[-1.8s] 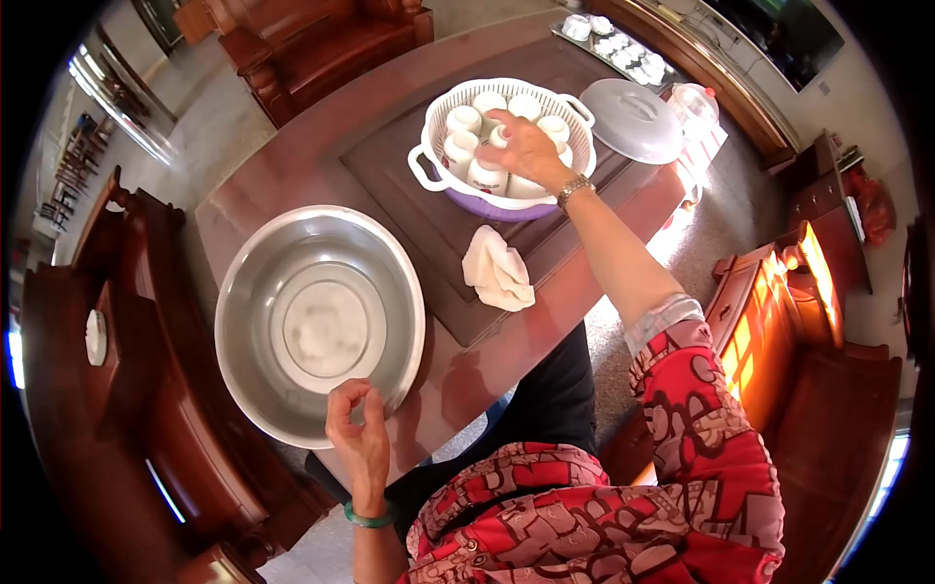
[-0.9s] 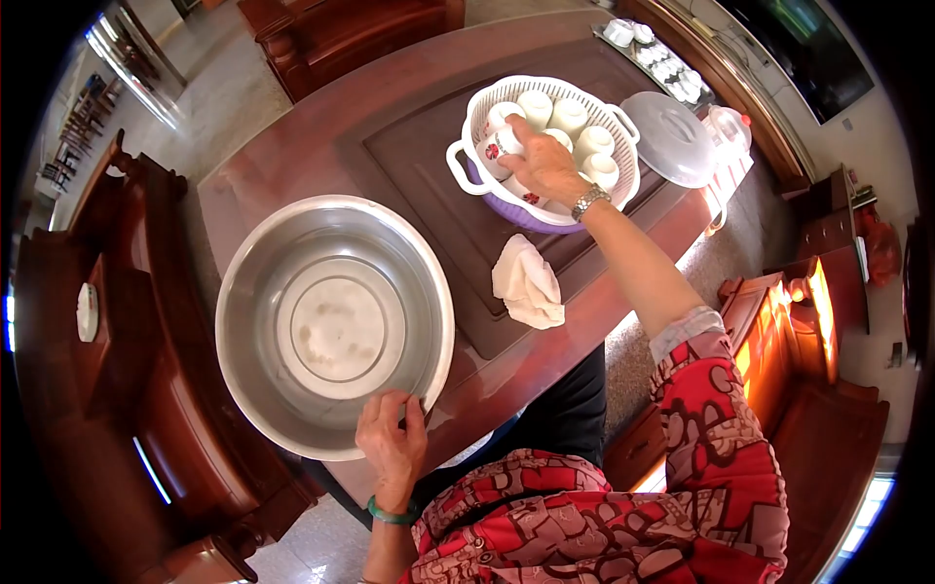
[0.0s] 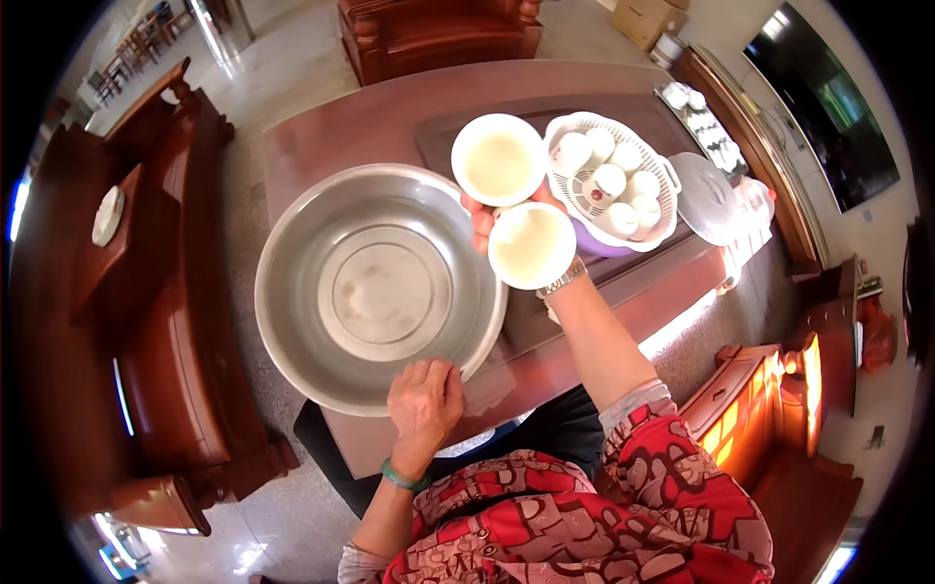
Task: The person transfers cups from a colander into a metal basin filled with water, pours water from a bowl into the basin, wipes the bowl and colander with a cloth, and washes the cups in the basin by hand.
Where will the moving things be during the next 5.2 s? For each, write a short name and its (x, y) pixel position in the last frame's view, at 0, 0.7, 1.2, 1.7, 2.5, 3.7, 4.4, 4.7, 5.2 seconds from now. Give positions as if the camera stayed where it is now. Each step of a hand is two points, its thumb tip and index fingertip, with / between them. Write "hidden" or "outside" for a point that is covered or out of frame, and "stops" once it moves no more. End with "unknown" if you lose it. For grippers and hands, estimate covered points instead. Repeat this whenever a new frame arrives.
white ceramic cup with red print: (498, 159) (372, 299) (360, 345) (357, 336) (366, 267) (376, 261) (353, 244) hidden hidden
white ceramic cup with red print: (532, 245) (449, 328) (458, 364) (456, 358) (416, 288) (410, 275) (380, 288) stops
left hand: (452, 371)/(449, 373) (376, 356)/(326, 322) (391, 372)/(338, 310) (395, 360)/(339, 302) (309, 357)/(289, 337) (396, 297)/(367, 281) (372, 267)/(355, 256) (373, 274)/(354, 232) (375, 275)/(360, 241)
right hand: (540, 167)/(476, 175) (396, 269)/(363, 268) (376, 309)/(361, 309) (379, 298)/(370, 310) (367, 268)/(372, 242) (423, 277)/(419, 268) (442, 308)/(438, 301) (494, 223)/(493, 209) (596, 184)/(604, 172)

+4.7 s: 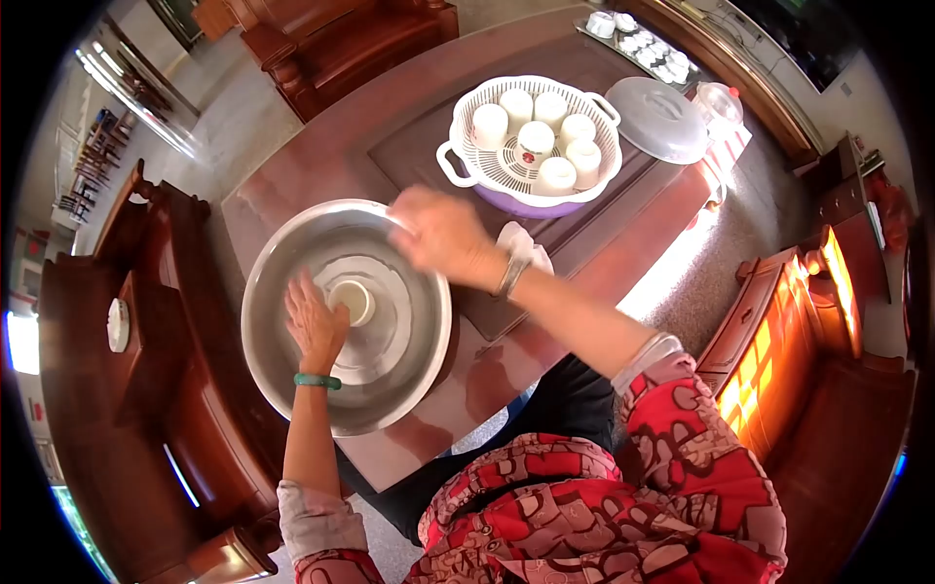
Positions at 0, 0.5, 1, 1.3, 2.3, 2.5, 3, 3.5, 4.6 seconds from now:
white ceramic cup with red print: (535, 143) (527, 139) (358, 224) (345, 266) (333, 284) (322, 281) stops
white ceramic cup with red print: (489, 126) (489, 126) (489, 126) (489, 126) (489, 126) (489, 126) (489, 126) (489, 128) (363, 289)
left hand: (335, 308)/(306, 277) (336, 308)/(315, 282) (323, 319)/(314, 280) (327, 326)/(312, 283) (320, 327)/(313, 276) (323, 322)/(321, 272) (337, 320)/(334, 293) (335, 315)/(333, 294) (356, 319)/(343, 309)
right hand: (399, 234)/(395, 221) (522, 148)/(529, 132) (360, 223)/(356, 194) (337, 264)/(344, 242) (328, 268)/(335, 273) (346, 268)/(346, 262) (425, 147)/(426, 134) (477, 136)/(495, 108) (373, 275)/(371, 288)

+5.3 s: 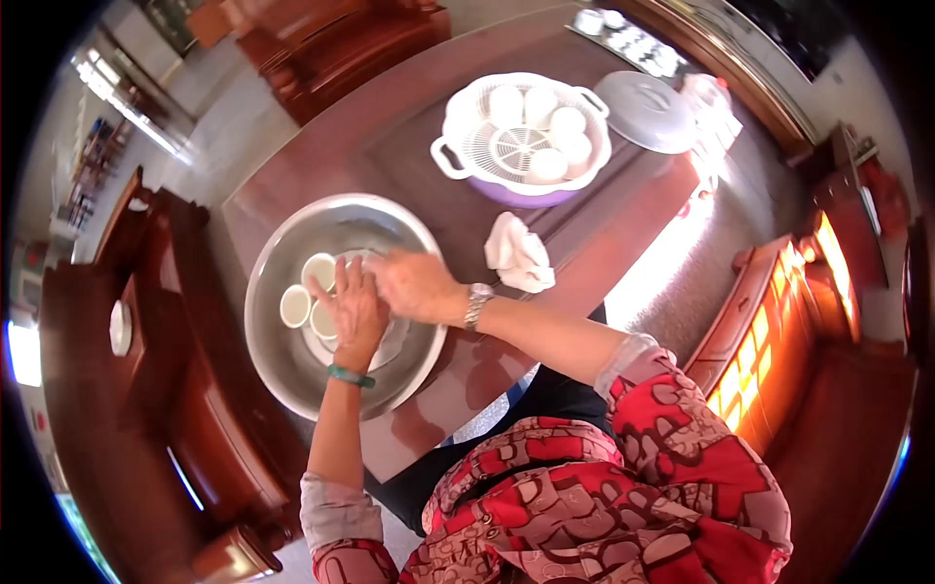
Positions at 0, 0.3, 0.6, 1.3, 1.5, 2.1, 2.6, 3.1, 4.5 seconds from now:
white ceramic cup with red print: (546, 166) (546, 166) (543, 164) (368, 300) (345, 337) (311, 352) (301, 345) stops
white ceramic cup with red print: (574, 149) (574, 149) (574, 149) (574, 149) (574, 149) (569, 145) (564, 141) (556, 135) (369, 340)
left hand: (374, 296)/(370, 274) (374, 315)/(366, 285) (369, 333)/(354, 292) (406, 338)/(344, 288) (370, 360)/(321, 326) (321, 371)/(292, 342) (312, 360)/(282, 332) (321, 357)/(292, 328) (380, 377)/(360, 342)
right hand: (389, 289)/(382, 275) (460, 171)/(456, 158) (545, 170)/(541, 165) (401, 308)/(361, 268) (371, 343)/(335, 306) (480, 156)/(474, 139) (548, 163)/(570, 131) (549, 148)/(569, 121) (368, 354)/(381, 326)

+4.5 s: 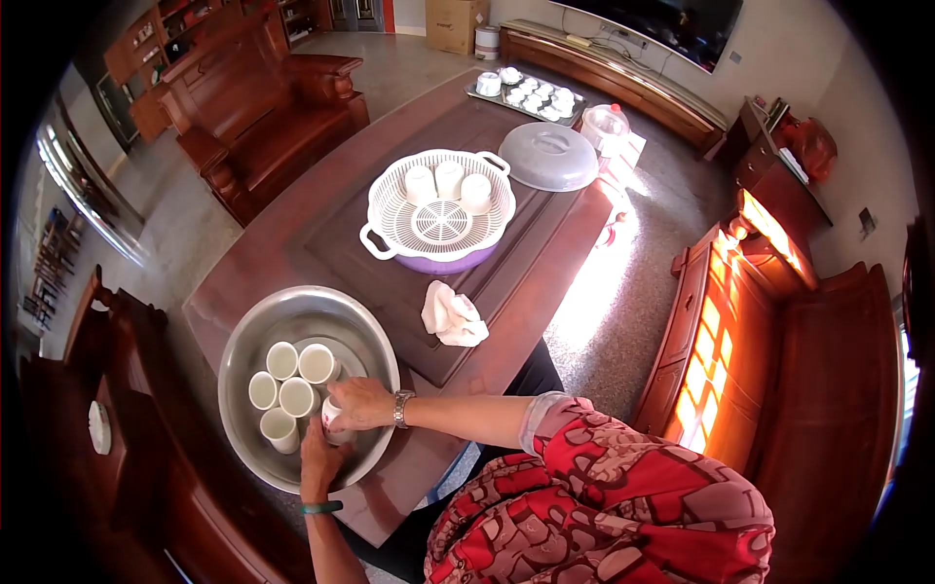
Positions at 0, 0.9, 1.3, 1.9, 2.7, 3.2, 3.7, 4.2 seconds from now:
white ceramic cup with red print: (475, 193) (475, 193) (469, 184) (465, 212) (349, 391) (349, 392) (337, 393) (344, 390)
left hand: (352, 447)/(327, 418) (349, 430)/(316, 409) (333, 421)/(315, 399) (319, 425)/(312, 405) (305, 428)/(298, 417) (294, 431)/(283, 433) (291, 441)/(289, 439) (294, 451)/(286, 435)
right hand: (335, 426)/(342, 400) (341, 400)/(336, 396) (448, 192)/(454, 170) (458, 217)/(473, 187) (342, 402)/(340, 365) (341, 386)/(344, 362) (347, 384)/(351, 374) (346, 373)/(346, 365)

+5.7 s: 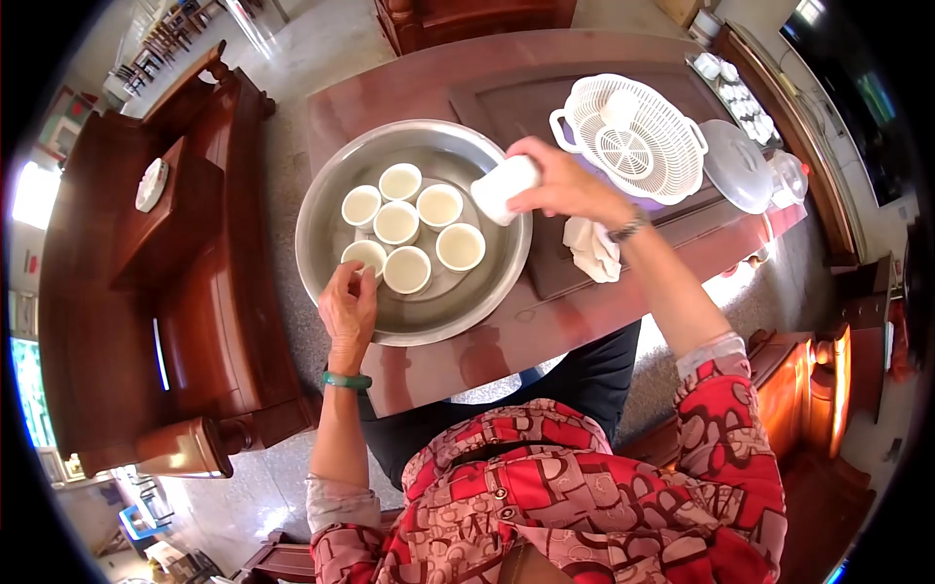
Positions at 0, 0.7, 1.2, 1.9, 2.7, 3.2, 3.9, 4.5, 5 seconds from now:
white ceramic cup with red print: (504, 188) (472, 205) (467, 224) stops
white ceramic cup with red print: (619, 109) (619, 109) (619, 109) (619, 105) (448, 161) (444, 182) stops
left hand: (370, 273)/(361, 266) (396, 283)/(379, 275) (387, 279)/(376, 277) (366, 274)/(358, 262) (371, 277)/(363, 264) (369, 275)/(361, 264) (371, 276)/(364, 270) (365, 278)/(354, 255) (370, 276)/(357, 252)
right hand: (512, 204)/(512, 163) (472, 218)/(486, 190) (479, 197)/(467, 183) (607, 109)/(623, 89) (445, 153)/(462, 132) (435, 168)/(458, 157) (456, 183)/(463, 176) (454, 194)/(450, 177) (460, 164)/(461, 154)

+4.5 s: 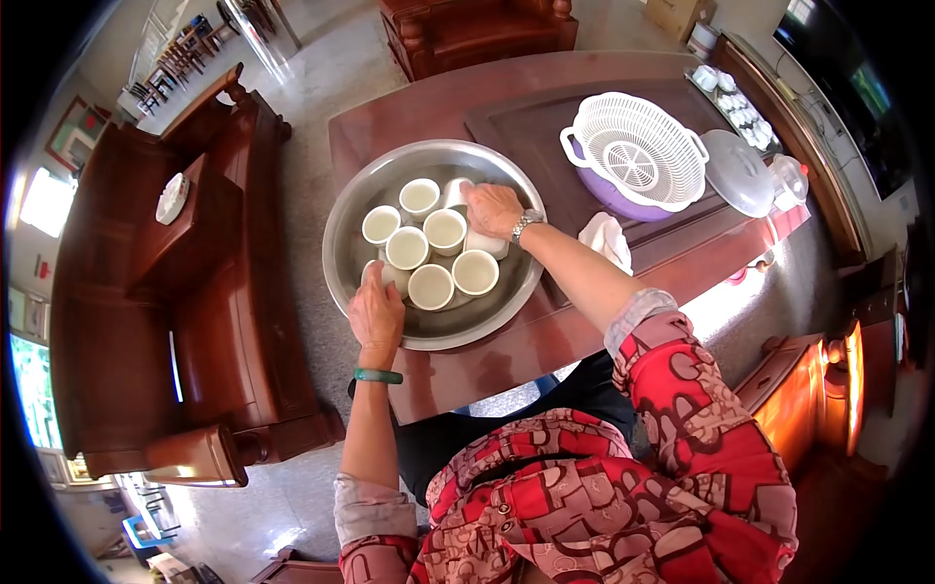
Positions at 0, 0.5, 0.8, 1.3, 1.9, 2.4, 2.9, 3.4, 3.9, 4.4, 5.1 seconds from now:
white ceramic cup with red print: (488, 244) (488, 244) (488, 244) (488, 244) (501, 236) (461, 208) (430, 226) (499, 222) (499, 238) stops
left hand: (390, 287)/(379, 265) (395, 285)/(383, 262) (402, 291)/(390, 264) (478, 245)/(476, 218) (495, 257)/(505, 220) (471, 198)/(450, 190) (452, 227)/(414, 207) (500, 238)/(501, 197) (498, 249)/(507, 226) (527, 199)/(518, 195) (576, 149)/(554, 168)
right hand: (472, 208)/(468, 194) (479, 179)/(479, 170) (510, 228)/(501, 221) (594, 270)/(608, 238) (599, 265)/(608, 241) stops

